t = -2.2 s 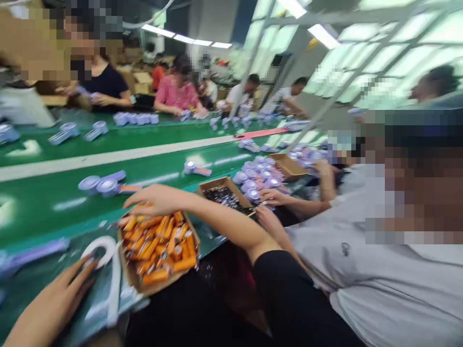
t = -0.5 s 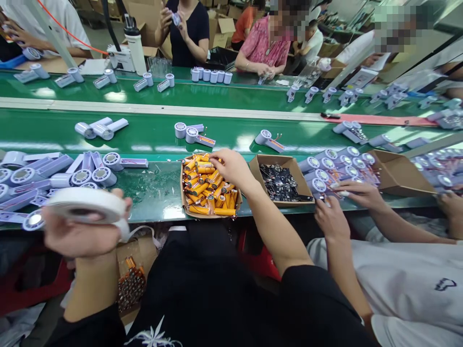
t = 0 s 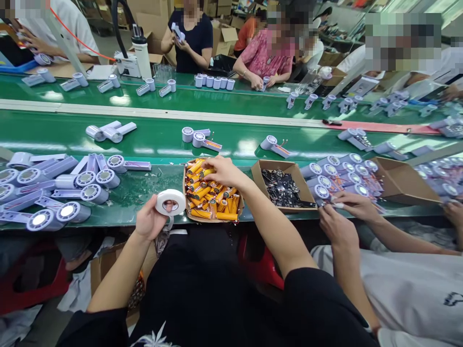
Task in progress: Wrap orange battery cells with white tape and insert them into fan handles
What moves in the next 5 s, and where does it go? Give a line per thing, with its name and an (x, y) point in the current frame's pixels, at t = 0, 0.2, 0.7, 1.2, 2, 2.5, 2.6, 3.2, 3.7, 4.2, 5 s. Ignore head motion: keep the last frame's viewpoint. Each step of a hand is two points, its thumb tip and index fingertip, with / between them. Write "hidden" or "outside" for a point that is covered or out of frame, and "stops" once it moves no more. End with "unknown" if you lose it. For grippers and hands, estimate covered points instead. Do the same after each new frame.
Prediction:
white tape roll: (170, 202) (173, 202) (175, 206) (181, 208) (190, 219) (150, 207) (148, 198) stops
orange battery cell: (208, 173) (210, 167) (211, 164) (197, 204) (226, 204) (287, 177) (257, 197) (273, 210) (217, 136) (198, 147) (238, 151)
lavender handheld fan body: (192, 133) (192, 133) (192, 133) (192, 133) (192, 133) (192, 133) (192, 133) (221, 127) (191, 143) (191, 144) (232, 147)
left hand: (156, 191)/(165, 204) (161, 191)/(166, 205) (166, 192)/(172, 203) (185, 201)/(185, 214) (185, 210)/(196, 219) (151, 191)/(147, 211) (146, 182)/(144, 190) (209, 141)/(214, 137) (184, 152)/(187, 152) (194, 144)/(194, 145) (159, 175)/(164, 172)
right hand: (204, 176)/(202, 169) (202, 169)/(202, 167) (205, 169)/(202, 160) (197, 217)/(191, 201) (219, 217)/(230, 197) (277, 187)/(285, 161) (256, 202)/(265, 183) (269, 212)/(275, 200) (212, 146)/(214, 133) (198, 154)/(195, 147) (199, 171)/(190, 167)

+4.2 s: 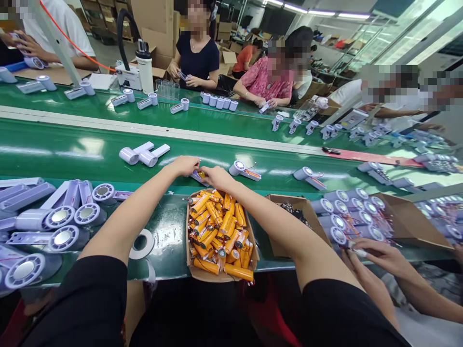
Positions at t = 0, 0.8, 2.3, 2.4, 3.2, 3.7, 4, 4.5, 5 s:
white tape roll: (141, 243) (141, 243) (190, 274) (191, 275) (202, 271) (226, 279) (233, 286) (147, 255) (152, 252)
orange battery cell: (203, 175) (269, 191) stops
orange battery cell: hidden hidden (239, 298) (242, 299) (252, 304) (282, 298) (289, 284) (304, 259) (325, 287)
lavender handheld fan body: (196, 174) (261, 185) stops
lavender handheld fan body: (155, 155) (155, 155) (155, 155) (155, 155) (155, 155) (155, 155) (155, 155) (155, 155) (203, 159)
left hand: (196, 169)/(196, 169) (157, 215)/(162, 208) (184, 284)/(198, 284) (184, 283)/(199, 283) (214, 301)/(198, 270) (197, 288)/(216, 289) (225, 291)/(240, 291) (144, 255)/(148, 244) (204, 162)/(199, 157)
right hand: (201, 181)/(197, 172) (204, 206)/(193, 200) (217, 288)/(209, 248) (222, 286)/(214, 247) (231, 290)/(224, 245) (252, 287)/(243, 247) (265, 266)/(260, 243) (295, 245)/(292, 233) (308, 274)/(305, 259)

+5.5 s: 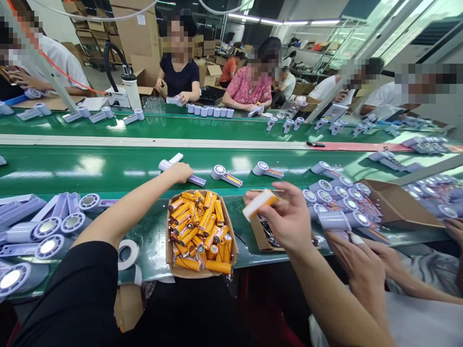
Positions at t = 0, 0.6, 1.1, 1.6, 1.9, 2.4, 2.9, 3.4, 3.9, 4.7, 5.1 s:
white tape roll: (127, 254) (127, 254) (124, 253) (121, 252) (128, 279) (113, 264) (143, 271) (160, 271) (133, 275) (128, 258) (126, 251)
orange battery cell: (260, 204) (206, 174) (201, 180) (236, 182) stops
orange battery cell: hidden hidden hidden hidden hidden (175, 227) (157, 295) (169, 302) (288, 215) (266, 266) (226, 225)
lavender handheld fan body: (192, 178) (196, 177) (194, 177) (228, 178) stops
lavender handheld fan body: (169, 163) (169, 163) (169, 163) (169, 163) (169, 163) (169, 163) (169, 163) (169, 163) (169, 163) (212, 167) (175, 182)
left hand: (184, 182)/(186, 180) (195, 174)/(196, 174) (198, 171)/(201, 170) (118, 266)/(123, 260) (122, 284)/(132, 280) (106, 278)/(124, 267) (131, 280)/(151, 274) (149, 281)/(166, 273) (143, 294)/(148, 283) (213, 171)/(210, 168) (168, 186)/(172, 186)
right hand: (257, 206)/(268, 188) (203, 177)/(202, 170) (200, 185)/(200, 180) (211, 233)/(211, 231) (134, 330)/(150, 328) (175, 217)/(169, 208) (162, 258)/(166, 230) (173, 274)/(170, 251) (271, 219)/(268, 198) (266, 266)/(278, 263) unknown

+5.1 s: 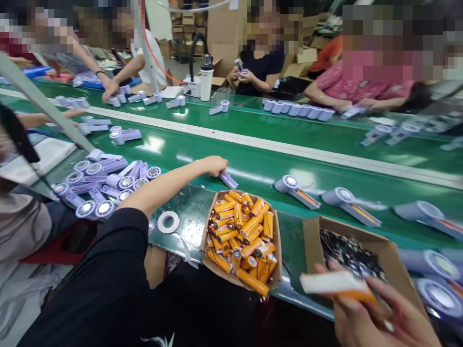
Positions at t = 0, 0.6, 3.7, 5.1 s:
white tape roll: (169, 222) (169, 222) (163, 214) (172, 232)
orange battery cell: (275, 243) (236, 176) (307, 188) (307, 188)
lavender handheld fan body: (225, 176) (225, 175) (295, 195) (295, 195)
left hand: (215, 177)/(218, 178) (229, 173)/(229, 173) (167, 223)/(168, 217) (186, 243)/(187, 233)

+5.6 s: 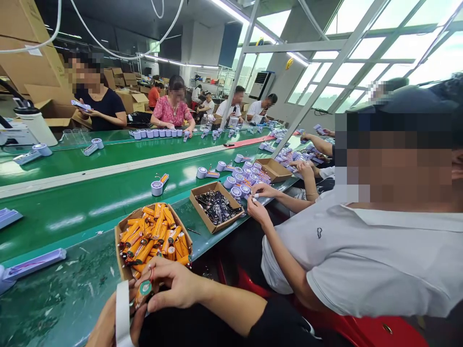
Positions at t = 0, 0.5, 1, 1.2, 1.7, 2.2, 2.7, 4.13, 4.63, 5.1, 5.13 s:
white tape roll: (123, 310) (133, 305) (133, 285) (141, 280) (149, 277) (147, 273) (163, 306) (87, 292) (87, 292) (84, 295) (84, 295)
orange battery cell: (143, 293) (155, 285) (148, 273) (146, 272) (153, 268) (161, 254) (172, 247) (135, 188) (134, 198) stops
lavender handheld fan body: hidden hidden (12, 251) (12, 251) (12, 251) (12, 251) (12, 251) (120, 205) (128, 200) stops
left hand: (133, 309)/(135, 286) (143, 303)/(144, 280) (132, 296)/(146, 282) (134, 296)/(150, 283) (143, 288)/(155, 279) (147, 285)/(158, 271) (164, 317)/(167, 303) (127, 201)/(126, 204) (134, 193)/(132, 199) (131, 189)/(128, 198) (132, 189)/(128, 198)
right hand: (147, 322)/(139, 288) (151, 317)/(145, 273) (154, 271)/(154, 261) (151, 273)/(154, 273) (160, 267)/(156, 265) (167, 250)/(170, 232) (179, 242)/(189, 226) (139, 194)/(138, 184) (135, 205)/(132, 199) unknown

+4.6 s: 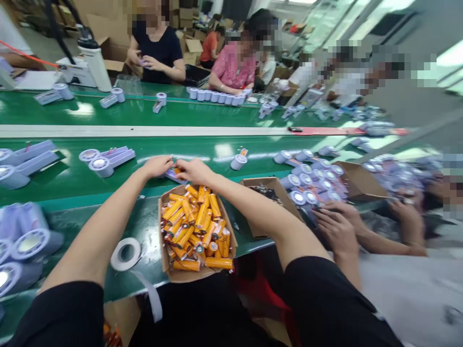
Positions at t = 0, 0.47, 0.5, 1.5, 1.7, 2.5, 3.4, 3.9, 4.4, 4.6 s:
white tape roll: (126, 254) (123, 259) (123, 259) (116, 270) (133, 303) (121, 289) (158, 284) (183, 314) (106, 276) (106, 276)
orange battery cell: (178, 172) (192, 168) (193, 168) (221, 162) stops
orange battery cell: hidden hidden hidden hidden hidden hidden (181, 264) (205, 229) (267, 233) (260, 225)
lavender handheld fan body: (171, 173) (168, 168) (168, 169) (212, 160) stops
left hand: (174, 163)/(170, 168) (171, 157)/(165, 165) (171, 157)/(166, 165) (125, 276)/(127, 269) (132, 310)/(139, 305) (121, 291)/(134, 287) (147, 285)/(170, 269) (174, 304)/(188, 293) (135, 211)/(136, 200) (169, 166)/(165, 160)

